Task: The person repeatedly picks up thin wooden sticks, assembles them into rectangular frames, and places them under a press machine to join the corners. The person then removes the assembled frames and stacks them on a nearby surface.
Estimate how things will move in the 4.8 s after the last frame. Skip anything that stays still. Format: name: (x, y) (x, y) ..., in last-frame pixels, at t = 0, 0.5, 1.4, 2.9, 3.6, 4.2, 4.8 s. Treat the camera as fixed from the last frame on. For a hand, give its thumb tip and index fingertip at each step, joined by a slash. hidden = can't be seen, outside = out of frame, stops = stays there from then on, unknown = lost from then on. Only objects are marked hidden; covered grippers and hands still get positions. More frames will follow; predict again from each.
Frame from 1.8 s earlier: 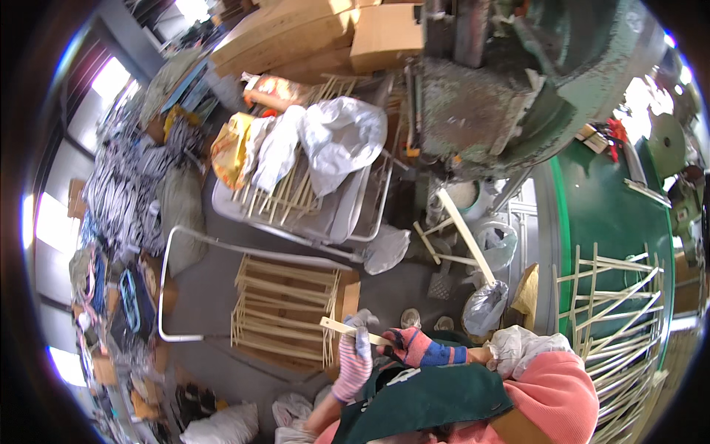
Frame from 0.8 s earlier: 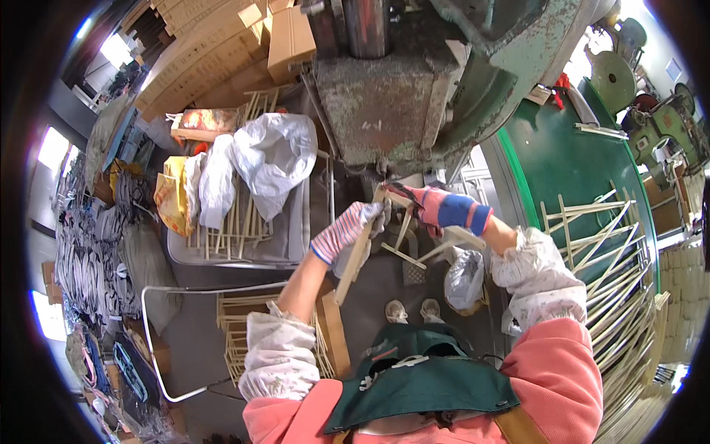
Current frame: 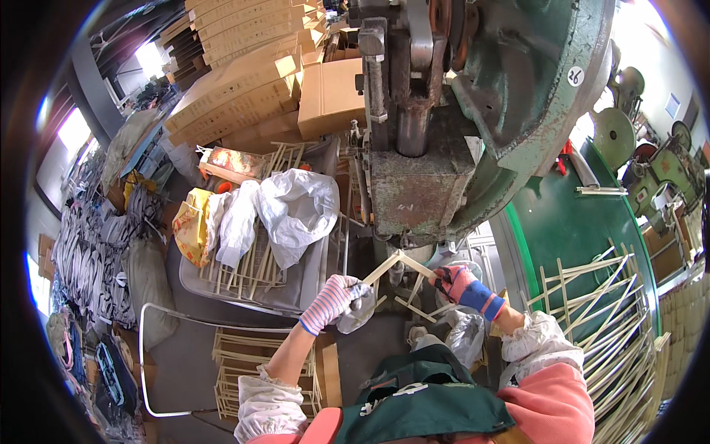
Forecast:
cream ladder-shaped stick frame: (427, 277) (424, 277) (381, 355) (434, 290) (434, 290) (434, 295) (433, 297)
cream ladder-shaped stick frame: (368, 280) (367, 277) (370, 396) (402, 323) (406, 341) (401, 322) (393, 312)
left hand: (366, 287)/(366, 295) (370, 289)/(364, 292) (297, 417)/(292, 412) (410, 277)/(407, 287) (407, 318)/(411, 308) (399, 290)/(393, 273) (393, 276)/(391, 258)
right hand: (436, 282)/(432, 281) (438, 286)/(428, 287) (488, 305)/(475, 289) (422, 256)/(418, 253) (425, 260)/(423, 256) (405, 261)/(394, 255) (404, 257)/(395, 263)

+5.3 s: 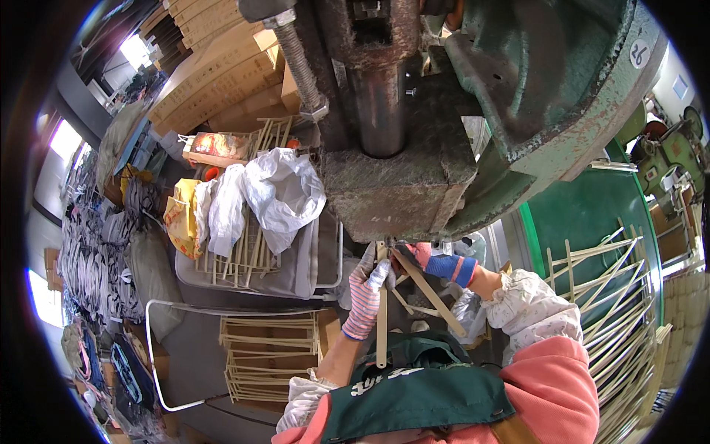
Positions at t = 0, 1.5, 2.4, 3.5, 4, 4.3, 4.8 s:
cream ladder-shaped stick frame: (427, 291) (412, 292) (427, 269) (459, 387) (379, 443) (312, 436) (257, 429)
cream ladder-shaped stick frame: (382, 305) (367, 295) (352, 283) (357, 418) outside outside (241, 426)
left hand: (386, 265)/(384, 243) (389, 277)/(383, 259) (342, 291)/(344, 304) (343, 396)/(336, 405) (369, 440)/(378, 439) (343, 427)/(348, 424) (287, 372)/(270, 374)
right hand: (397, 246)/(390, 253) (409, 299)/(411, 276) (440, 271)/(441, 261) (462, 330)/(467, 326) (390, 359)/(395, 351) (358, 396)/(359, 381) outside/(336, 410)

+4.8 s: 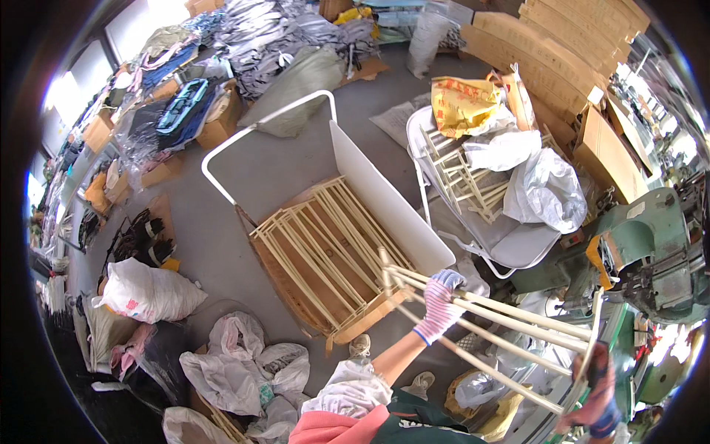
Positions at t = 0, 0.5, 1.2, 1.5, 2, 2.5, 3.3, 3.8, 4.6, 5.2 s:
cream ladder-shaped stick frame: (488, 333) (374, 258) (367, 233) (380, 235) stops
cream ladder-shaped stick frame: (488, 316) (367, 264) (362, 236) (371, 237) stops
cream ladder-shaped stick frame: (595, 425) (595, 425) (595, 425) (595, 425) (595, 425) (597, 430) (599, 430) hidden (644, 420) (605, 371)
cream ladder-shaped stick frame: hidden hidden hidden hidden (567, 443) (567, 443) (573, 436) hidden outside (556, 367)
left hand: (473, 300)/(462, 286) (382, 269)/(384, 264) (364, 238)/(347, 223) (377, 264)/(369, 246) (481, 337)/(486, 324) (570, 413)/(569, 408) (565, 415)/(568, 411) (554, 419)/(570, 412) unknown
right hand: (549, 412)/(577, 360) (418, 340)/(418, 339) (393, 281)/(393, 287) (400, 316)/(402, 314) (566, 438)/(573, 437) (570, 427)/(573, 426) (577, 415)/(579, 415) unknown

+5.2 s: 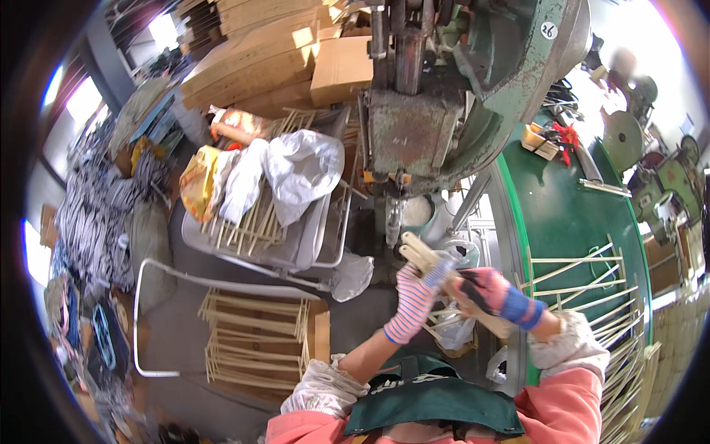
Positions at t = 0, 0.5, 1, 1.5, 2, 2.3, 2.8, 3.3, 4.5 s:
cream ladder-shaped stick frame: (455, 283) (427, 261) (430, 259) (423, 247) (421, 254) stops
cream ladder-shaped stick frame: (446, 289) (429, 277) (422, 285) (360, 312) (355, 313) (339, 308) (289, 329) (301, 371) (377, 296)
left hand: (447, 267)/(444, 254) (409, 220)/(419, 225) (401, 232)/(406, 237) (340, 238)/(360, 259) (333, 245)/(345, 267) (307, 243)/(320, 262) (176, 299)/(187, 323) (201, 427)/(202, 427) (373, 252)/(368, 239)
right hand: (458, 290)/(457, 295) (426, 252)/(422, 255) (423, 222)/(424, 223) (405, 216)/(404, 217) (404, 210)/(397, 211) (403, 210)/(398, 215) (384, 310)/(383, 292) (341, 324)/(339, 327) (366, 309)/(372, 295)

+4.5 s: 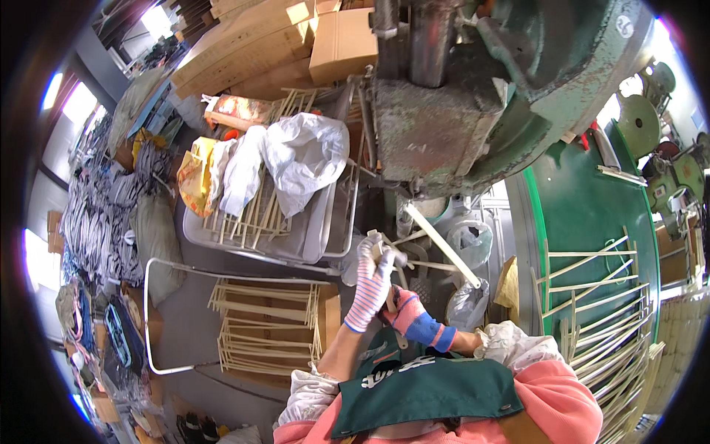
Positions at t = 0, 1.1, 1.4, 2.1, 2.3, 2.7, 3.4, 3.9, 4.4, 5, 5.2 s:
cream ladder-shaped stick frame: (388, 291) (379, 259) (371, 259) (368, 255) (374, 255) (378, 250) (371, 237) (378, 238) (374, 238) stops
left hand: (383, 253)/(377, 240) (407, 223)/(411, 214) (401, 226)/(408, 207) (408, 220)/(415, 218) (408, 222)/(413, 215) (383, 255)/(381, 252) (364, 246)/(366, 263) stops
right hand: (376, 313)/(383, 297) (451, 250)/(432, 221) (450, 253)/(429, 222) (446, 251)/(435, 221) (446, 250)/(432, 215) (447, 250)/(430, 222) (450, 238)/(447, 247) (446, 247)/(444, 247) (449, 244)/(444, 246) (445, 226)/(443, 217) (416, 216)/(413, 209)

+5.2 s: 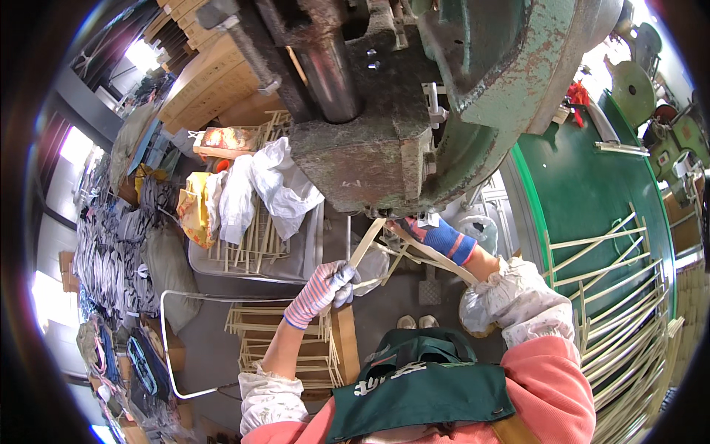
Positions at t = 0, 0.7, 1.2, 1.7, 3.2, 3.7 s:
cream ladder-shaped stick frame: (355, 261) (358, 343) (367, 375) (371, 387) (380, 362) (384, 365)
left hand: (351, 271)/(356, 286) (365, 363)/(369, 372) (374, 388)/(370, 381) (315, 384)/(320, 390) (375, 378)/(369, 372) (379, 386)/(375, 382)
right hand: (401, 229)/(398, 221) (354, 315)/(350, 318) (359, 373)/(361, 378) (373, 399)/(373, 401) (404, 373)/(403, 364) (407, 375)/(407, 367)

